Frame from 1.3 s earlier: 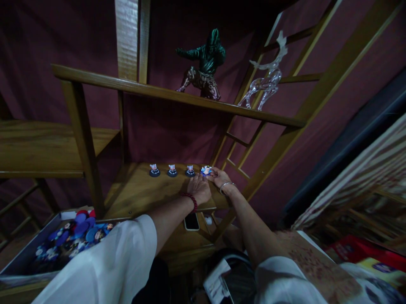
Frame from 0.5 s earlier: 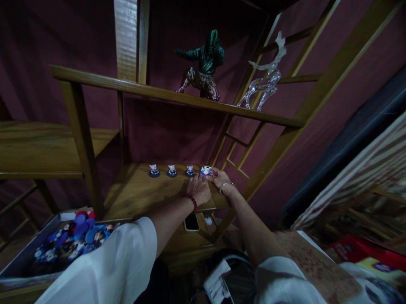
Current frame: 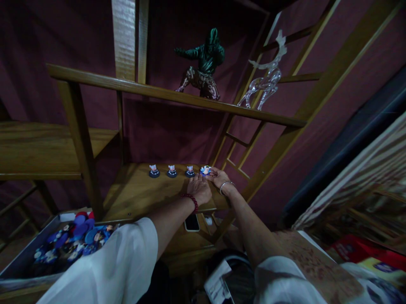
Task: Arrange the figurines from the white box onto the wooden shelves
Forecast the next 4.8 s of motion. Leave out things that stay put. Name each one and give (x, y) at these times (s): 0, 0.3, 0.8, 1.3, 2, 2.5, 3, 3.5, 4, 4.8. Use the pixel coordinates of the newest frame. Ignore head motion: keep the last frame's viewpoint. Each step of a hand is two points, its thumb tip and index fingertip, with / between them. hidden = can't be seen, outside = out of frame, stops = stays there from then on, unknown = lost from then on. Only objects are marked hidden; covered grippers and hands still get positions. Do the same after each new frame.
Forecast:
left hand: (209, 188)/(204, 178) (209, 188)/(204, 178) (208, 187)/(204, 178) (208, 188)/(204, 178) (208, 188)/(205, 179) (211, 196)/(208, 187) (207, 202)/(207, 194) (194, 197)/(193, 194) (193, 197)/(193, 191) (194, 197)/(192, 191)
right hand: (204, 177)/(206, 169) (204, 177)/(206, 169) (204, 178)/(206, 169) (204, 177)/(206, 169) (206, 177)/(208, 170) (211, 181)/(212, 174) (202, 183)/(200, 178) (191, 178)/(191, 171) stops

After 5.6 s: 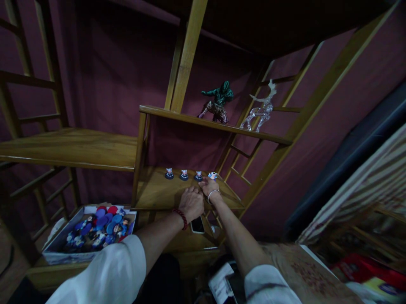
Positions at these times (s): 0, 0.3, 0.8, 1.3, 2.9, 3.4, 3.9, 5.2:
left hand: (202, 201)/(202, 199) (200, 205)/(200, 201) (193, 216)/(198, 208) (177, 237)/(186, 223) (99, 247)/(95, 255) (77, 243)/(79, 245) unknown
right hand: (200, 184)/(201, 179) (200, 187)/(200, 184) (198, 199)/(194, 196) (185, 218)/(178, 212) (111, 241)/(107, 238) (108, 237)/(105, 234) (106, 236)/(104, 234) (107, 232)/(104, 237)

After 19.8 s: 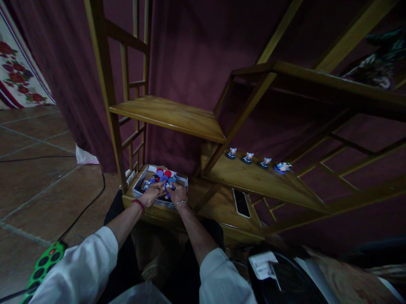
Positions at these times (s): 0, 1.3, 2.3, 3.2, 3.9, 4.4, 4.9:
small white and purple figurine: (169, 186) (167, 184) (172, 182) (175, 185) (181, 187) (191, 194) (206, 203)
left hand: (166, 190)/(169, 183) (165, 187)/(167, 181) (168, 185)/(167, 183) (173, 190)/(173, 186) (179, 191)/(179, 187) (188, 197)/(189, 194) (203, 206)/(204, 203)
right hand: (169, 187)/(168, 184) (168, 185)/(167, 181) (172, 187)/(173, 180) (175, 190)/(174, 183) (182, 193)/(182, 183) (187, 202)/(188, 193) unknown

